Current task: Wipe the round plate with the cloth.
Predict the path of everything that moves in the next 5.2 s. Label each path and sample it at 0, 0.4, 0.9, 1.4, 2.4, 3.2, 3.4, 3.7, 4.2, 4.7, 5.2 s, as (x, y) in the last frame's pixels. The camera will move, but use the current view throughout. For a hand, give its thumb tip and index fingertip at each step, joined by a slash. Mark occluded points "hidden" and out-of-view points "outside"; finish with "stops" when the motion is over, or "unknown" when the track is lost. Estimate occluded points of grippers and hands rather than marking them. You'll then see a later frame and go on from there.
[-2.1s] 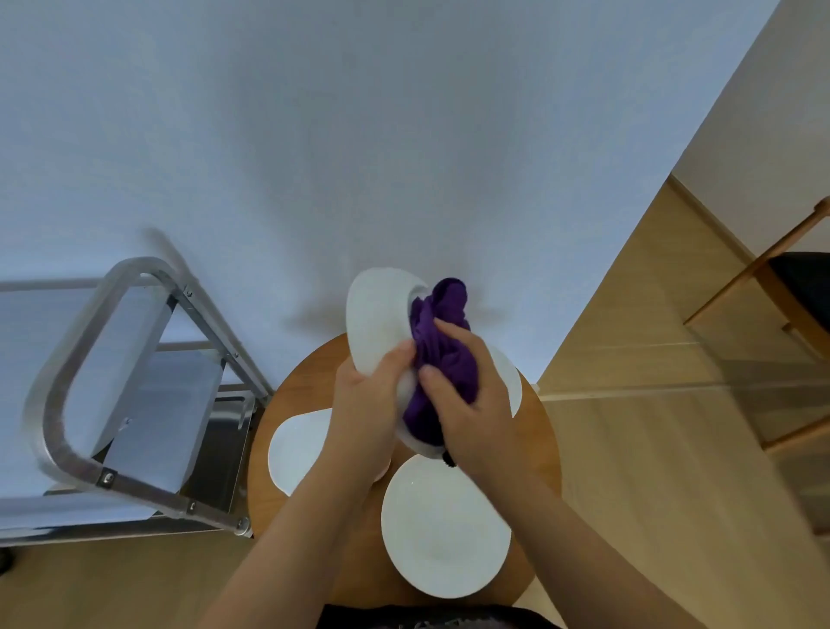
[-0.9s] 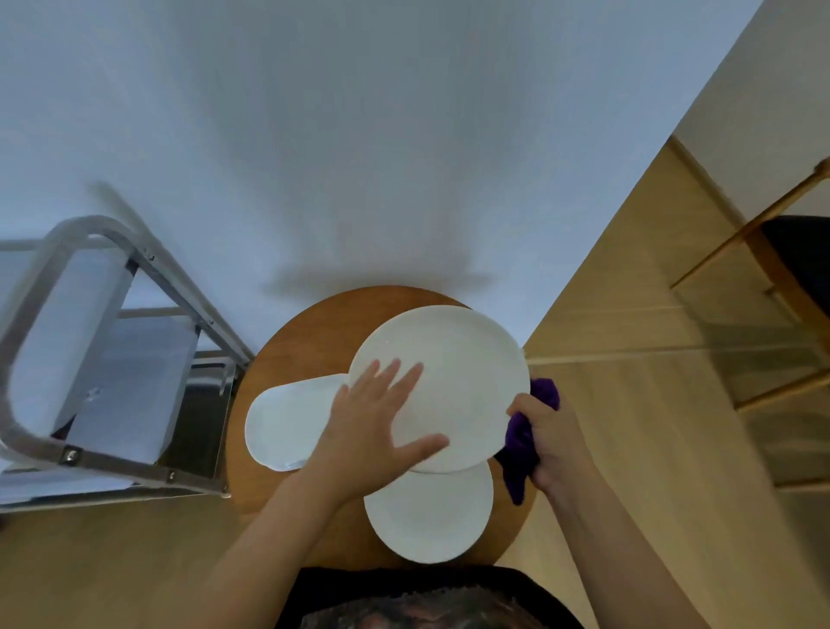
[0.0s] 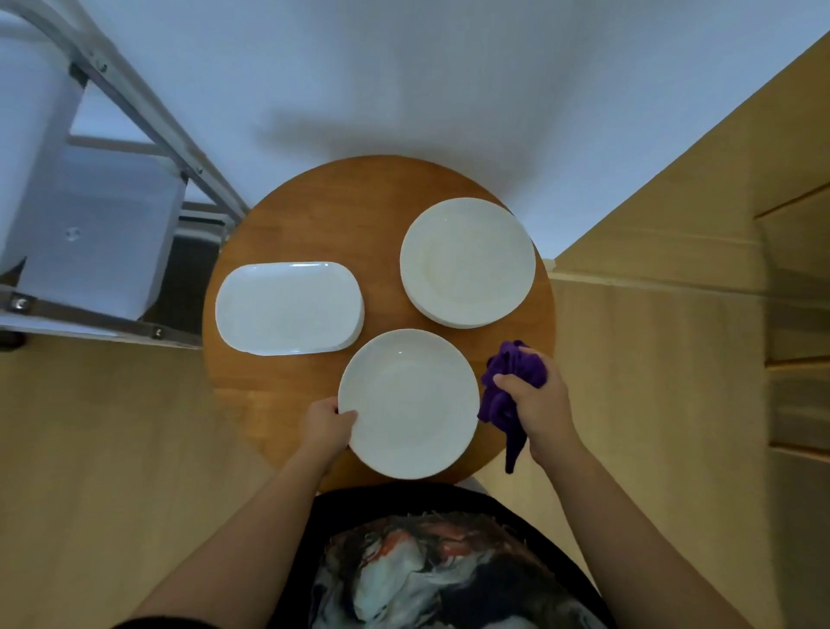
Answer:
purple cloth: (508, 389) (499, 378) (523, 329) (532, 326) (525, 265) (355, 320) (411, 324) (333, 328) (403, 258) (319, 285) (435, 352)
round white plate: (467, 261) (467, 261) (467, 261) (475, 241) (492, 251) (180, 301) (180, 391) (245, 442) hidden outside (116, 289)
left hand: (351, 411)/(357, 412) (345, 402)/(338, 414) (422, 283)/(408, 298) (408, 279)/(405, 289) (398, 237)/(427, 248) (165, 171)/(278, 181) (189, 183)/(283, 206) (222, 210)/(299, 244) (96, 169)/(196, 226) (171, 131)/(284, 185) (238, 247)/(244, 199)
right hand: (491, 374)/(513, 347) (481, 362)/(502, 334) (509, 331)/(526, 291) (516, 323)/(532, 290) (482, 259)/(549, 231) (337, 359)/(339, 330) (401, 350)/(400, 330) (241, 378)/(255, 269) (353, 300)/(403, 201) (283, 336)/(278, 275) (386, 275)/(414, 220)

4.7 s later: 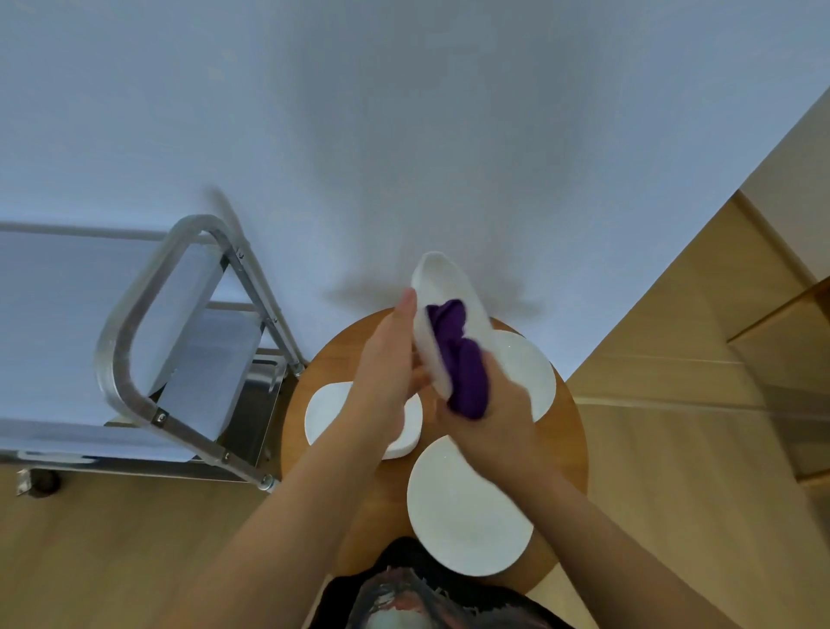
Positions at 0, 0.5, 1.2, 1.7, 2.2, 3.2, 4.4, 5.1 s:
purple cloth: (459, 358) (527, 397) (468, 348) (533, 297) (557, 322) (510, 366) (561, 431) (564, 486)
round white plate: (450, 324) (444, 334) (436, 421) (436, 347) (456, 307) (478, 303) (473, 381) (470, 487)
left hand: (409, 283)/(434, 308) (404, 342)/(391, 321) (436, 405)/(443, 339) (421, 362)/(397, 298) (438, 330)/(404, 291) (497, 325)/(501, 322) (510, 436)/(535, 387) (416, 483)/(421, 482)
right hand: (432, 393)/(439, 351) (500, 348)/(500, 325) (441, 401)/(408, 284) (491, 325)/(527, 228) (531, 296)/(560, 264) (514, 339)/(528, 319) (524, 364)/(527, 363) (535, 463)/(550, 450)

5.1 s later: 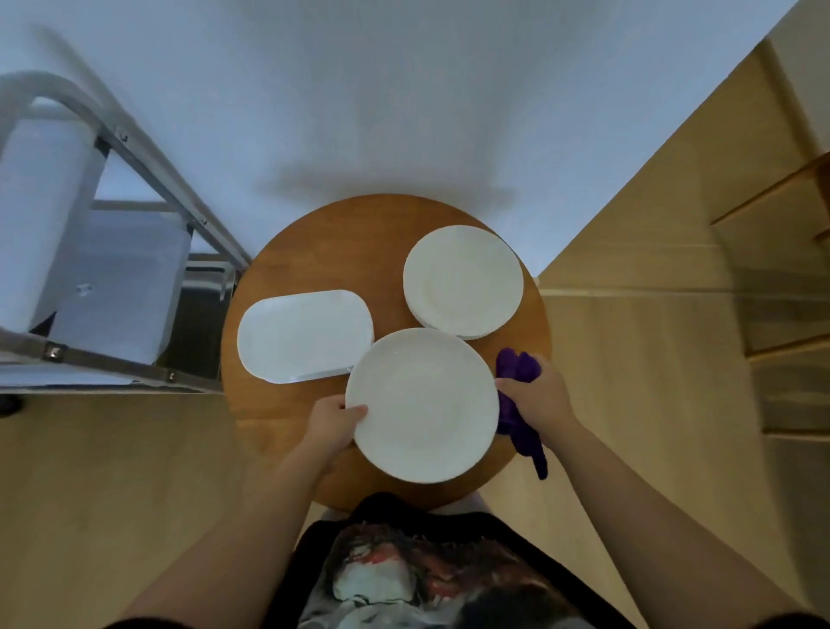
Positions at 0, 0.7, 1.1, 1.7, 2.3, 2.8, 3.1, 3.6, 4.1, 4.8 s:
purple cloth: (520, 402) (509, 398) (489, 376) (513, 341) (527, 332) (516, 285) (518, 245) (409, 290) (420, 279) (429, 270)
round white plate: (463, 279) (463, 279) (463, 279) (463, 279) (462, 277) (487, 269) (496, 285) (409, 235) (386, 286) (366, 247)
left hand: (363, 406)/(368, 405) (371, 416)/(364, 433) (373, 384)/(363, 405) (424, 307)/(407, 311) (414, 263)/(413, 281) (423, 246)/(437, 263) (405, 248)/(431, 258) (291, 189)/(339, 219) (276, 192)/(321, 230) (237, 158)/(284, 203)
right hand: (492, 379)/(509, 364) (497, 387)/(512, 363) (474, 362)/(489, 337) (505, 325)/(521, 306) (524, 325)/(532, 304) (484, 283)/(534, 265) (466, 235)/(531, 201) (365, 309)/(333, 257) (430, 263)/(427, 233) (362, 320)/(407, 208)

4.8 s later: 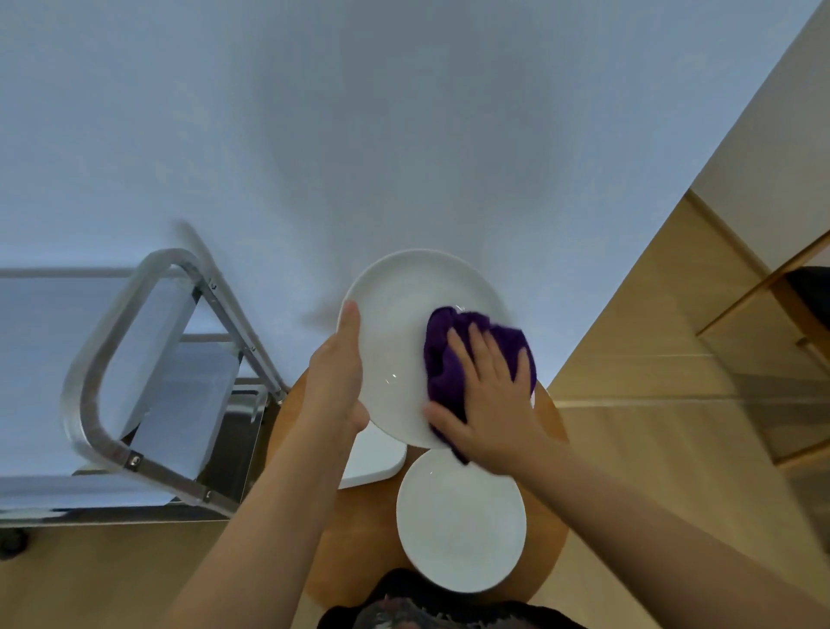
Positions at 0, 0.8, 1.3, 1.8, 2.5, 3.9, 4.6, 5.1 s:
purple cloth: (469, 363) (518, 353) (414, 304) (481, 306) (515, 300) (469, 378) (560, 437) (559, 455)
round white plate: (428, 348) (433, 331) (407, 375) (401, 335) (433, 324) (414, 339) (463, 469) (458, 505)
left hand: (349, 297)/(369, 322) (385, 351)/(388, 337) (407, 364)/(389, 320) (395, 353)/(366, 300) (391, 282)/(406, 276) (396, 313)/(397, 316) (495, 506)/(492, 470) (455, 559)/(482, 529)
right hand: (426, 399)/(450, 323) (478, 341)/(471, 313) (415, 321)/(408, 269) (460, 333)/(465, 244) (491, 282)/(503, 262) (450, 410)/(457, 369) (560, 419)/(558, 419) (556, 437)/(554, 436)

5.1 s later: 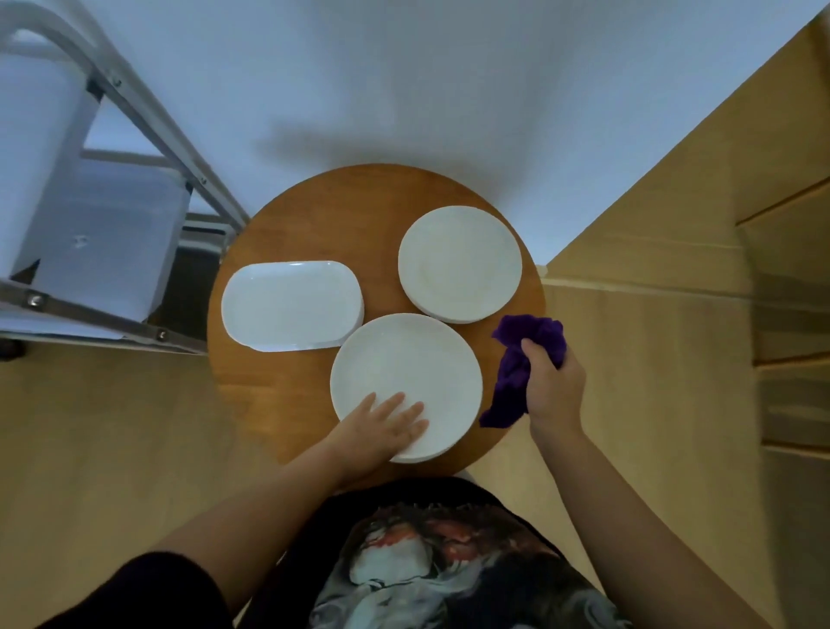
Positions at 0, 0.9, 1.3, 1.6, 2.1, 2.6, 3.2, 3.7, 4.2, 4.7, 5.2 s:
purple cloth: (521, 361) (486, 356) (515, 313) (519, 309) (517, 310) (518, 307) (496, 270) (388, 206) (402, 279) (313, 255) (394, 215)
round white plate: (459, 262) (459, 262) (459, 262) (459, 262) (461, 254) (461, 248) (446, 252) (372, 272) (289, 252) (313, 334) (223, 256)
left hand: (391, 439)/(426, 414) (422, 381)/(417, 350) (414, 277)/(393, 281) (404, 276)/(401, 280) (403, 282)/(400, 279) (400, 253)/(393, 262) (377, 233)/(389, 243) (298, 214)/(327, 223) (191, 147)/(262, 183) (232, 161)/(320, 216) (118, 104)/(211, 148)
right hand: (524, 340)/(521, 339) (484, 336)/(484, 336) (514, 297)/(515, 295) (518, 293)/(519, 290) (517, 292)/(518, 291) (525, 287)/(521, 289) (460, 271)/(523, 238) (319, 241)/(361, 162) (360, 339)/(360, 273) (257, 344)/(235, 252) (357, 273)/(368, 187)

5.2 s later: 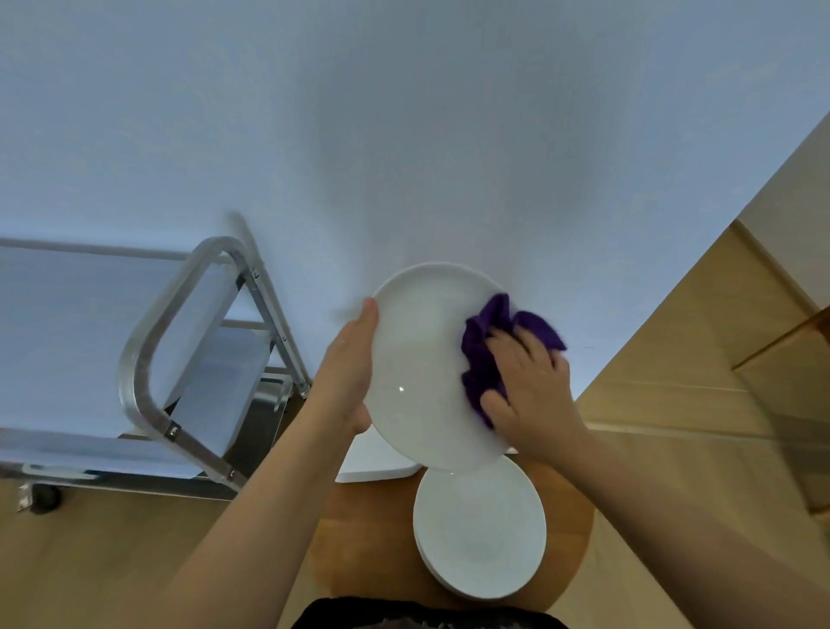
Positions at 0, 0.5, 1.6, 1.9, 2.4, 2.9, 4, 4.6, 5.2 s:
purple cloth: (503, 350) (486, 370) (465, 351) (523, 310) (553, 316) (525, 361) (530, 412) (590, 478) (562, 496)
round white plate: (444, 367) (452, 324) (431, 399) (430, 331) (461, 340) (461, 331) (474, 351) (513, 432) (491, 512)
left hand: (367, 295)/(394, 315) (423, 258)/(434, 288) (437, 372)/(449, 330) (413, 331)/(413, 282) (393, 255)/(436, 280) (449, 299)/(458, 300) (487, 355)/(480, 361) (493, 467)/(465, 394) (413, 508)/(416, 505)
right hand: (485, 385)/(481, 335) (450, 383)/(462, 354) (443, 386)/(417, 260) (492, 335)/(514, 244) (529, 307)/(534, 263) (524, 334)/(549, 318) (523, 370)/(514, 374) (567, 466)/(570, 454) (544, 507)/(552, 476)

